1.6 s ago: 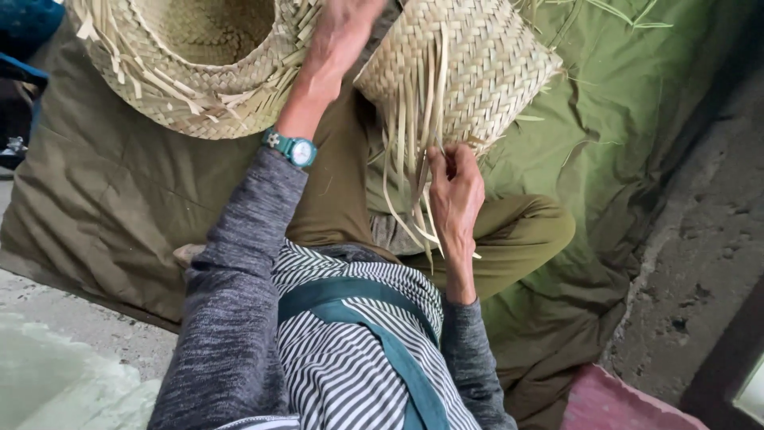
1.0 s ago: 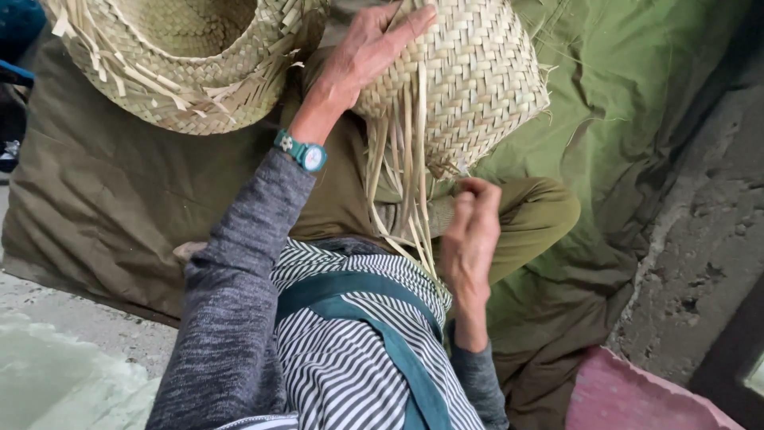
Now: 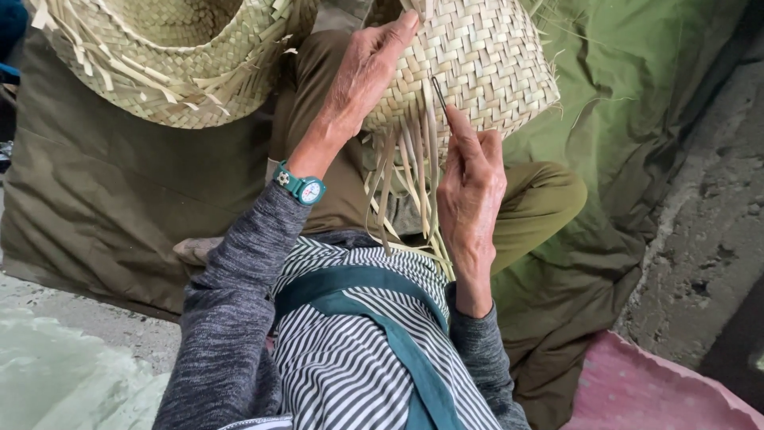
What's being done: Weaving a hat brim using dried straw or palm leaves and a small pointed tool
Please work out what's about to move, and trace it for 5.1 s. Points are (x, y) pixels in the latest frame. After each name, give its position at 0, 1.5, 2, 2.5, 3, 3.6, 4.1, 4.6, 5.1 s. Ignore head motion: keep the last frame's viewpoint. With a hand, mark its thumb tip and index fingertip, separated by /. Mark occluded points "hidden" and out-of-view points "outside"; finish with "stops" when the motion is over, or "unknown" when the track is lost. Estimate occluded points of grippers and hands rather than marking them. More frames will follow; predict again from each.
woven straw hat crown with loose strips: (466, 69) (469, 75) (468, 77) (468, 82) (469, 88) stops
small pointed metal tool: (441, 96) (437, 99) (440, 109) (442, 118) (444, 116) (442, 130) (442, 126) (439, 121) (434, 120)
left hand: (411, 23)/(423, 50) (407, 25)/(421, 59) (423, 56)/(432, 50) (423, 74)/(431, 73) (425, 83)/(431, 102) (426, 96)/(416, 131) (413, 92)/(421, 128) outside (397, 39)/(378, 48)
right hand: (453, 144)/(450, 109) (450, 149)/(448, 113) (452, 162)/(448, 122) (463, 169)/(454, 130) (460, 158)/(453, 122) (449, 156)/(448, 140) (452, 140)/(449, 127) (450, 145)/(451, 132) (445, 147)/(446, 135)

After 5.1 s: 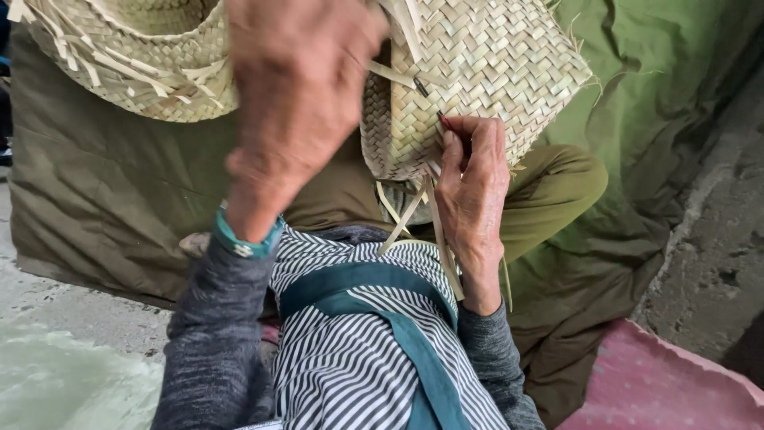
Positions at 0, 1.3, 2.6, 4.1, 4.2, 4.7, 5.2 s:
left hand: (390, 25)/(370, 35) (407, 88)/(402, 92) (428, 81)/(411, 58) (406, 90)/(408, 87) (404, 89)/(407, 88) (397, 93)/(401, 91) (409, 77)/(400, 81)

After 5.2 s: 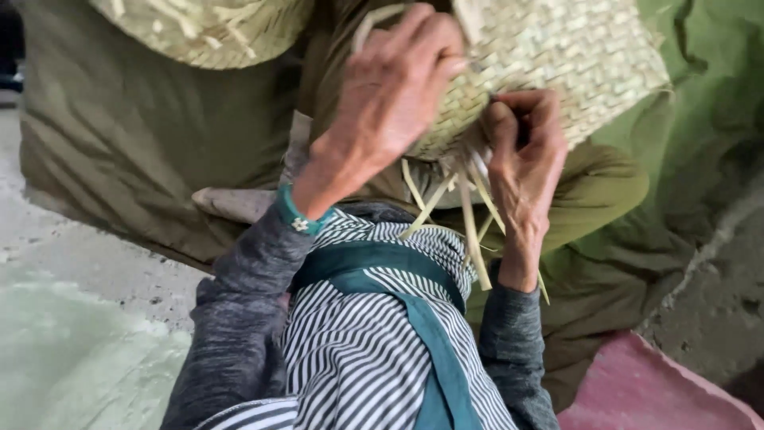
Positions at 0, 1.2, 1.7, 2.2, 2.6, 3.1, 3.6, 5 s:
woven straw hat crown with loose strips: (540, 66) (532, 68) (531, 64) (529, 67) (536, 66) (529, 68) (525, 79) (524, 79)
small pointed metal tool: (489, 98) (480, 94) (478, 91) (475, 97) (482, 92) (473, 98) (465, 115) (471, 110)
left hand: (456, 52)/(446, 57) (457, 67)/(443, 65) (459, 71)/(453, 65) (456, 83)/(448, 75) (456, 74)/(459, 63) (456, 77)/(446, 60) (446, 92)/(434, 84) (446, 77)/(437, 75)
right hand: (497, 113)/(499, 107) (486, 114)/(492, 112) (483, 116)/(491, 110) (476, 120)/(487, 116) (485, 118)/(494, 113) (482, 122)/(485, 119) (475, 136)/(481, 134) (479, 132)/(478, 117)

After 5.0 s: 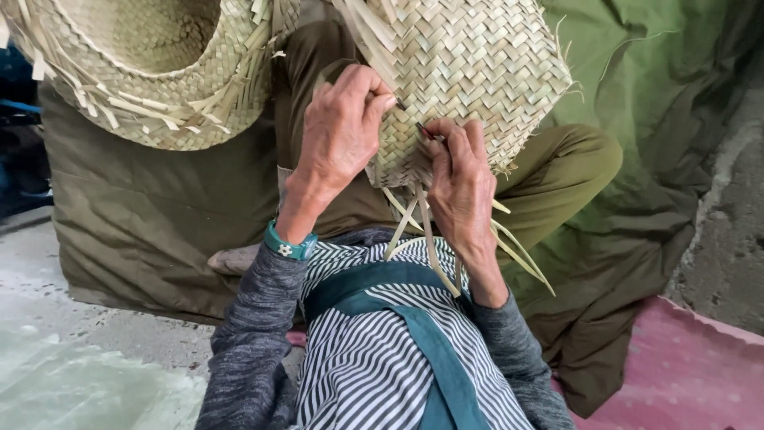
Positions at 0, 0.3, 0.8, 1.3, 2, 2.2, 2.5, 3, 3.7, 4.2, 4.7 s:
woven straw hat crown with loose strips: (458, 86) (459, 84) (460, 83) (462, 82) (468, 82) (468, 84) (466, 82) (473, 91) (475, 92) (487, 95) (492, 94)
small pointed metal tool: (418, 124) (421, 126) (421, 122) (423, 121) (430, 121) (432, 121) (434, 127) (444, 137) (444, 142) (464, 154) hidden
left hand: (389, 99)/(379, 100) (401, 109)/(348, 67) (407, 158)/(362, 130) (420, 151)/(399, 120) (418, 95)/(423, 116) (420, 97)/(419, 125) (426, 102)/(416, 137) (436, 104)/(414, 147) (439, 100)/(427, 137) (467, 136)/(455, 159) (456, 133)/(450, 145)
right hand: (430, 142)/(426, 129) (439, 151)/(429, 127) (434, 140)/(426, 120) (433, 138)/(428, 122) (452, 163)/(441, 116) (453, 168)/(442, 120) (461, 164)/(439, 126) (467, 162)/(453, 133) (454, 185)/(456, 141) (457, 159)/(460, 171) (462, 161)/(462, 167)

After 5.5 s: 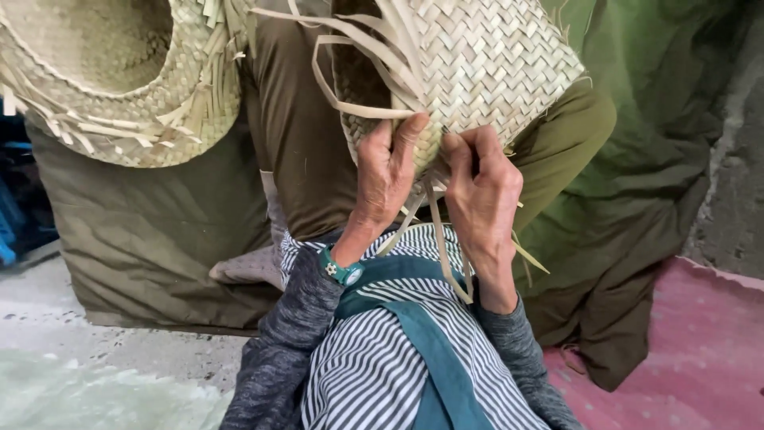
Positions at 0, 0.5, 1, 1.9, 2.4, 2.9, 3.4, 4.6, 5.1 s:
woven straw hat crown with loose strips: (461, 74) (459, 81) (464, 74) (467, 78) (471, 78) (465, 78) (455, 78) (431, 69) (426, 65)
small pointed metal tool: hidden hidden (436, 114) (429, 123) (443, 135) (457, 147) (470, 159) (428, 116) (414, 112)
left hand: (423, 119)/(429, 130) (401, 124)/(378, 104) (409, 127)/(396, 113) (404, 103)/(401, 92) (410, 115)/(370, 71) (408, 108)/(419, 103) (395, 116)/(402, 115) (386, 112)/(390, 121) (382, 103)/(385, 99)
right hand: (453, 136)/(450, 151) (439, 129)/(441, 141) (438, 129)/(440, 129) (432, 135)/(440, 133) (439, 124)/(467, 146) (451, 123)/(462, 152) (461, 166)/(467, 155) (408, 137)/(425, 127) (395, 124)/(423, 137)

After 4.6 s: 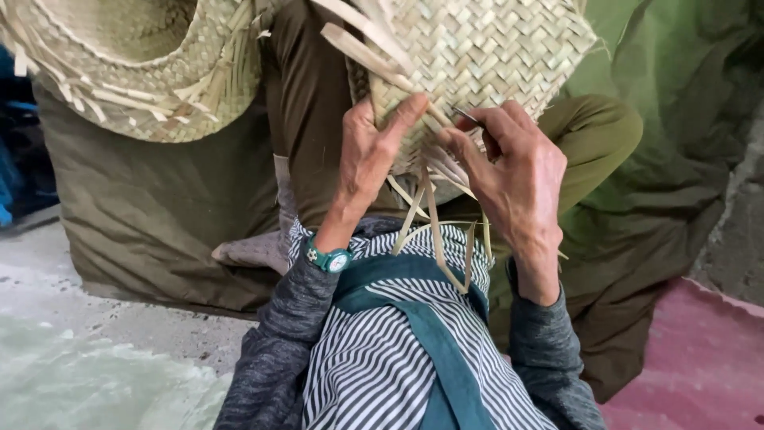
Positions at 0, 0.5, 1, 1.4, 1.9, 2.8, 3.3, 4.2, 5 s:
woven straw hat crown with loose strips: (472, 66) (466, 62) (468, 68) (455, 73) (462, 67) (461, 67) (463, 64) (461, 67) (454, 67)
small pointed metal tool: (464, 115) (449, 110) (459, 147) hidden hidden (458, 133) (459, 134) (443, 139) (461, 161)
left hand: (420, 107)/(421, 116) (416, 97)/(417, 93) (415, 95)/(417, 91) (390, 89)/(393, 84) (398, 98)/(412, 96) (404, 118)/(412, 94) (412, 108)/(381, 58) (390, 90)/(379, 62) (408, 96)/(410, 111)
right hand: (442, 135)/(460, 125) (428, 120)/(455, 136) (445, 151)/(469, 168) (490, 222)/(506, 241) (462, 142)/(476, 130) (446, 145)/(453, 147) (449, 143)/(455, 143) (438, 150)/(441, 147) (439, 155)/(448, 168)

